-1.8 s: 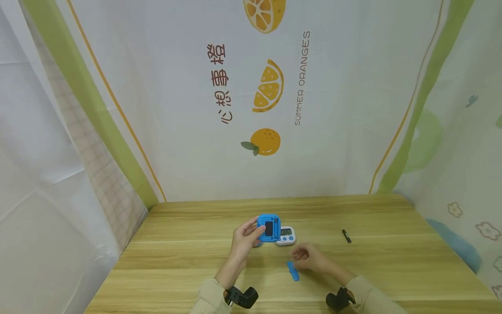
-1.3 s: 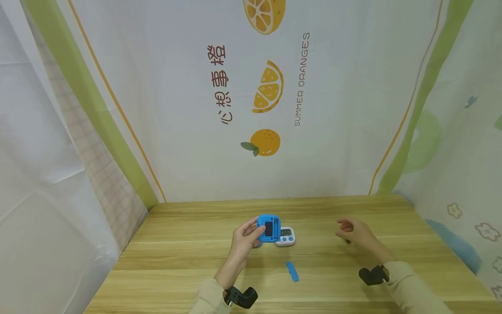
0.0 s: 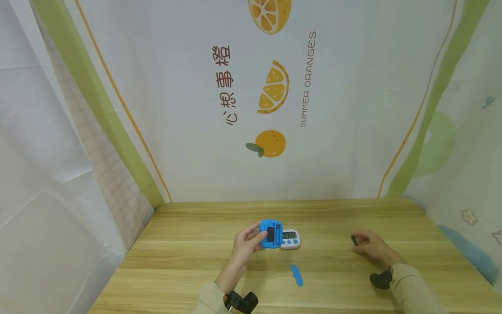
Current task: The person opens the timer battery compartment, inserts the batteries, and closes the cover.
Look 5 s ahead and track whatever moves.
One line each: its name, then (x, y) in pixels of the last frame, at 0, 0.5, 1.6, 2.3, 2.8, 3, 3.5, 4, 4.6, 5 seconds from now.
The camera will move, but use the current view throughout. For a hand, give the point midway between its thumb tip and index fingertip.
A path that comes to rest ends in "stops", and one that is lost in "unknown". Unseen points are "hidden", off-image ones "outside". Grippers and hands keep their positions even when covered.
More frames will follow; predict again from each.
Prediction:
small black battery: (355, 240) (350, 233) (286, 229) (281, 232) (282, 232) (282, 233) (285, 235) (287, 234) (280, 232) (280, 233)
right hand: (349, 243) (345, 236) (280, 230) (277, 235) (278, 236) (278, 231) (279, 234) (281, 231) (291, 259) (292, 273)

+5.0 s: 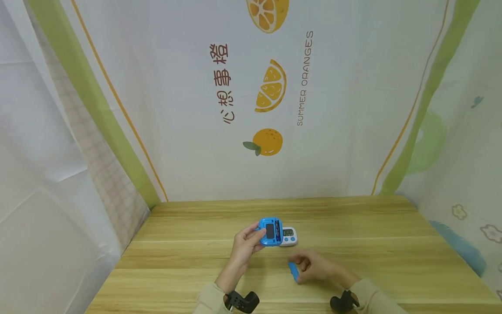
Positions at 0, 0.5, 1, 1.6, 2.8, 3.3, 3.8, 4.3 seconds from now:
blue digital timer: (271, 232) (271, 232) (271, 233) (268, 234) (272, 236) stops
blue battery cover: (294, 271) (296, 271) (298, 268) (288, 245) (280, 235) (281, 238) stops
left hand: (259, 228) (260, 228) (260, 228) (258, 229) (260, 232) (261, 232) stops
right hand: (289, 270) (290, 272) (290, 266) (283, 239) (277, 230) (277, 233) (279, 241) (280, 239)

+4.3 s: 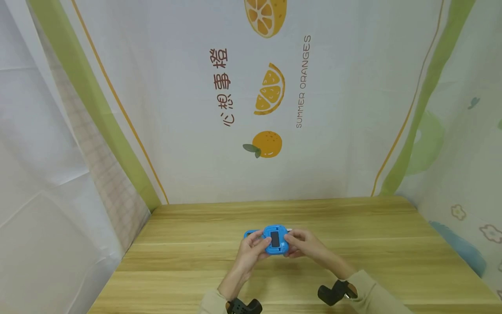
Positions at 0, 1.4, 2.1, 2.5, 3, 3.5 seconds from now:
blue digital timer: (275, 240) (279, 237) (283, 237) (300, 239) (313, 238) (315, 236)
left hand: (265, 235) (267, 237) (274, 235) (290, 240) (304, 240) (306, 239)
right hand: (280, 241) (281, 239) (286, 237) (302, 240) (316, 238) (318, 237)

